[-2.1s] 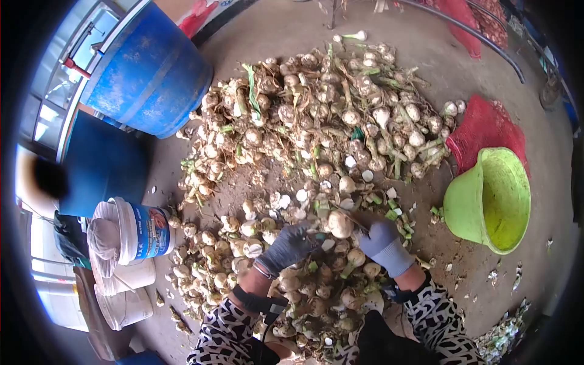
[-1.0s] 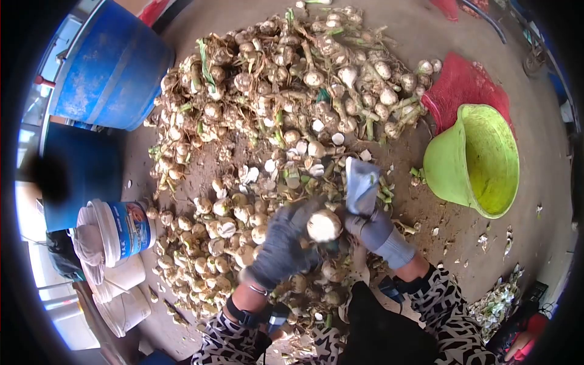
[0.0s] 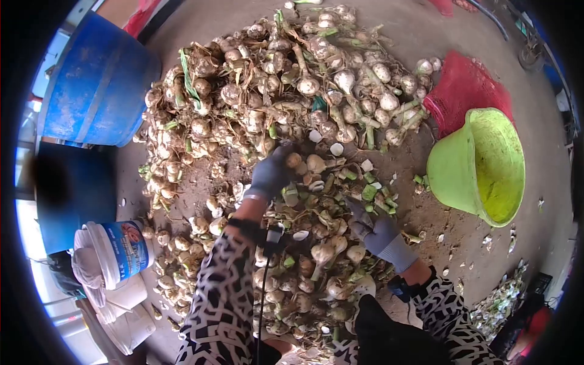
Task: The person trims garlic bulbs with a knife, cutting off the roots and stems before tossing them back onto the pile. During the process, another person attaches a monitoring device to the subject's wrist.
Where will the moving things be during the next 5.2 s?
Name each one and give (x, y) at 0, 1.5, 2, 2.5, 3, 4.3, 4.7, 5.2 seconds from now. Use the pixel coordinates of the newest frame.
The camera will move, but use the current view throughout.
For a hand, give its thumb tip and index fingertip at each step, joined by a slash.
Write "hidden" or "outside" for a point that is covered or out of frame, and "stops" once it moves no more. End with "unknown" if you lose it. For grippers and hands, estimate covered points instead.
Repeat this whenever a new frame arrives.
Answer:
cleaver knife: (358, 210) (337, 197) (363, 185) (318, 267) (354, 218) (363, 188) (323, 251) (344, 203)
garlic bulb: hidden hidden (304, 242) (302, 248) (338, 302) hidden hidden hidden
left hand: (291, 169)/(290, 151) (321, 212)/(319, 205) (320, 262)/(309, 221) (328, 268)/(299, 227) (334, 322)/(334, 277) (319, 249)/(307, 214) (326, 270)/(302, 214) (282, 232)/(278, 207)
right hand: (354, 227)/(354, 218) (353, 205)/(353, 200) (336, 222)/(331, 220) (346, 260)/(335, 238) (351, 220)/(358, 216) (332, 230)/(327, 217) (355, 240)/(340, 223) (346, 211)/(348, 206)

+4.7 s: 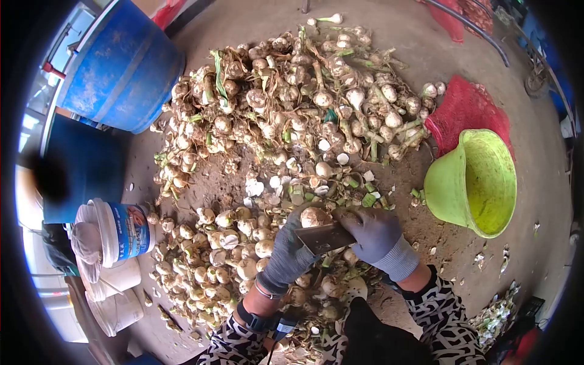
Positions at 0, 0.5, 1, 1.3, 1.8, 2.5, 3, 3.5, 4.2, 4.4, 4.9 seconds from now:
cleaver knife: (324, 239) (346, 204) (336, 205) (294, 221) (309, 230) (332, 234) (331, 204) (293, 241) (349, 198) (342, 216) (338, 208)
garlic bulb: hidden hidden (261, 166) (285, 201) (299, 214) (300, 266) hidden hidden hidden hidden hidden
garlic bulb: hidden hidden hidden hidden (279, 156) (279, 156) (265, 152) (284, 221) (310, 233) (293, 247) hidden
left hand: (327, 249)/(309, 204) (288, 222)/(287, 200) (266, 192)/(268, 181) (294, 238)/(291, 203) (318, 247)/(308, 211) (307, 268)/(308, 252) (266, 158)/(257, 148) (304, 256)/(288, 200) (321, 267)/(306, 208) (298, 256)/(303, 229) (285, 184)/(287, 165)
right hand: (353, 232)/(341, 214) (347, 210)/(349, 207) (336, 211)/(337, 207) (326, 226)/(317, 204) (328, 231)/(321, 209) (333, 237)/(336, 235) (330, 217)/(331, 210) (321, 242)/(319, 224) (331, 225)/(329, 225) (329, 236)/(328, 229) (337, 219)/(344, 220)

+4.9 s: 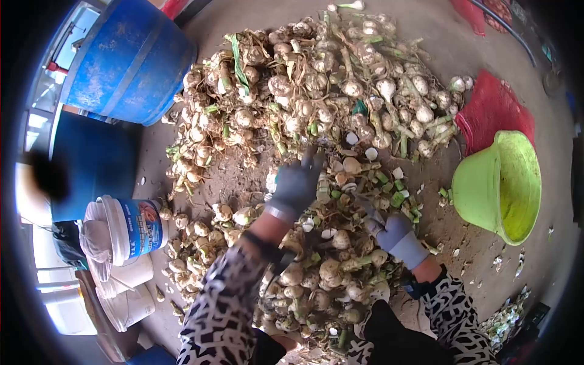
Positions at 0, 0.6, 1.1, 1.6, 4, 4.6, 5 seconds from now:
cleaver knife: (369, 209) (333, 235) (382, 200) (376, 218) (383, 205) (350, 257) (352, 263)
garlic bulb: hidden (330, 215) (347, 242) hidden hidden hidden hidden
garlic bulb: hidden hidden hidden hidden (294, 141) (338, 234) (352, 240)
left hand: (312, 181)/(313, 161) (338, 250)/(326, 205) (359, 263)/(362, 234) (310, 254)/(315, 219) (310, 159)/(305, 131) (308, 259)/(326, 215) (369, 270)/(351, 220)
right hand: (368, 222)/(374, 222) (363, 241)/(360, 223) (372, 222)/(369, 218) (374, 231)/(375, 226) (376, 220)/(376, 213) (378, 256)/(374, 239) (383, 262)/(381, 245)

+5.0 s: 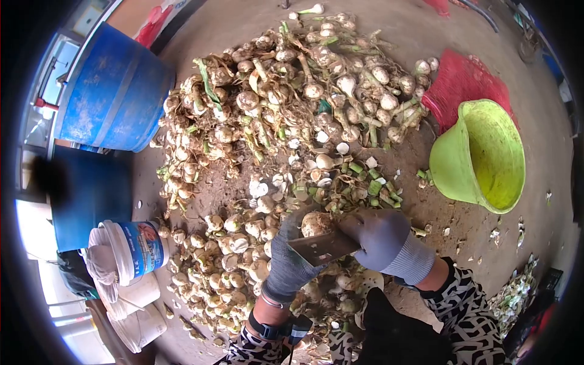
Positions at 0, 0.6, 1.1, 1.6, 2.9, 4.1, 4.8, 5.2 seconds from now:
cleaver knife: (321, 247) (374, 199) (376, 200) (395, 128) (387, 207) (335, 245) (374, 184) (363, 209)
garlic bulb: (317, 225) (338, 237) (314, 265) hidden hidden hidden hidden hidden
garlic bulb: hidden hidden hidden (367, 152) (335, 241) hidden hidden hidden
garlic bulb: (350, 134) (350, 134) (350, 134) (350, 134) (350, 134) (315, 212) (336, 226) (325, 261)
left hand: (338, 252)/(313, 208) (348, 264)/(329, 209) (320, 276)/(323, 253) (332, 225)/(317, 188) (349, 259)/(338, 219) (323, 237)/(312, 190) (350, 246)/(330, 201) (333, 273)/(340, 251)
right hand: (351, 244)/(346, 228) (358, 225)/(352, 219) (375, 200)/(374, 199) (375, 145)/(374, 152) (362, 230)/(358, 219) (359, 239)/(351, 229) (359, 213)/(356, 215) (360, 209)/(361, 204)

